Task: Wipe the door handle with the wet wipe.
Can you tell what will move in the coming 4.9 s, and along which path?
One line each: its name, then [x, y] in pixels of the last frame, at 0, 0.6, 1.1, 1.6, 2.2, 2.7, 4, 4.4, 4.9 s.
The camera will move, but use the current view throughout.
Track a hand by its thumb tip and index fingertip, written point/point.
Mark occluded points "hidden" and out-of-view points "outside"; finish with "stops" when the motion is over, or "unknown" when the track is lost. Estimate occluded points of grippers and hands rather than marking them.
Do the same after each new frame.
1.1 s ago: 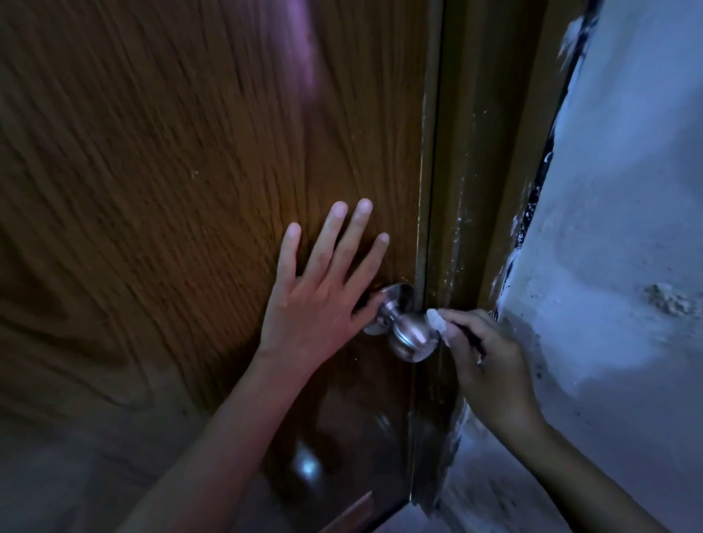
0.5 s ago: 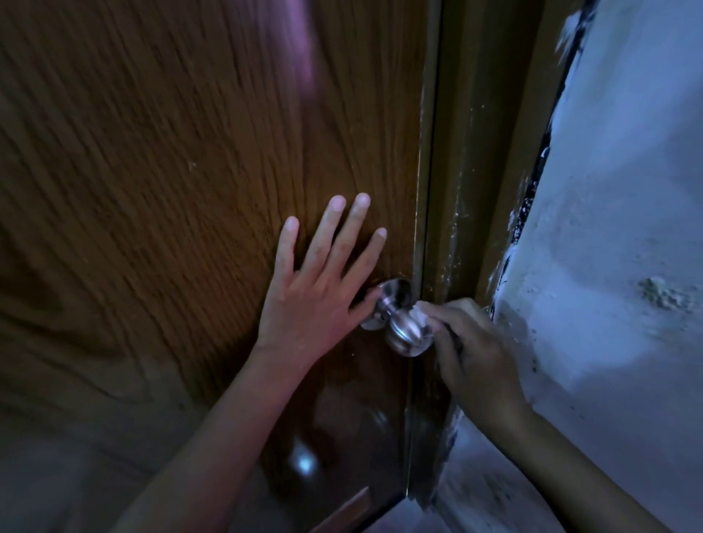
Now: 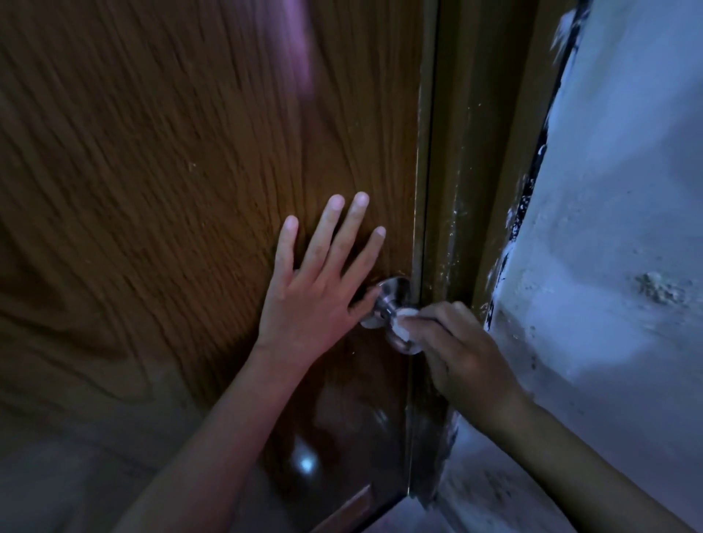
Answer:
small white wet wipe: [403, 323] [403, 337] [421, 303] [400, 355] [419, 342] [415, 356] [428, 339] [432, 330] [433, 345]
right hand: [415, 333]/[404, 321] [420, 353]/[403, 332] [430, 303]/[411, 302] [397, 334]/[375, 334] [415, 349]/[415, 350] [414, 360]/[407, 352] [429, 349]/[427, 342] [431, 338]/[427, 328] [437, 348]/[434, 339]

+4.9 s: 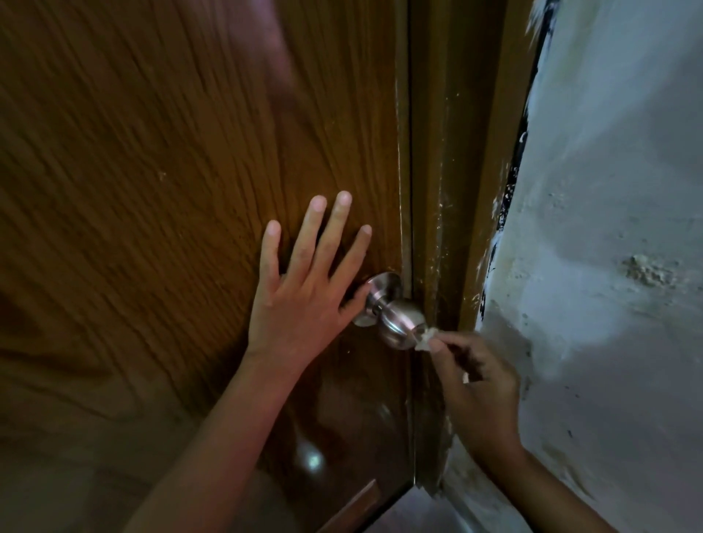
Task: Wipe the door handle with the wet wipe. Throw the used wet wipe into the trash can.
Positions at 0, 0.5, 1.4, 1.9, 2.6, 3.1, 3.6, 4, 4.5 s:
small white wet wipe: [426, 340] [405, 325] [425, 339] [402, 289] [390, 279] [456, 280] [437, 466] outside outside
left hand: [371, 277]/[362, 218] [347, 277]/[360, 232] [337, 284]/[355, 239] [341, 285]/[355, 240] [342, 285]/[354, 238] [348, 303]/[349, 273] [428, 502]/[457, 459] outside outside
right hand: [430, 343]/[427, 334] [394, 316]/[390, 306] [428, 318]/[419, 328] [390, 288]/[392, 289] [381, 265]/[383, 265] [458, 264]/[464, 250] [448, 493]/[426, 474] outside outside

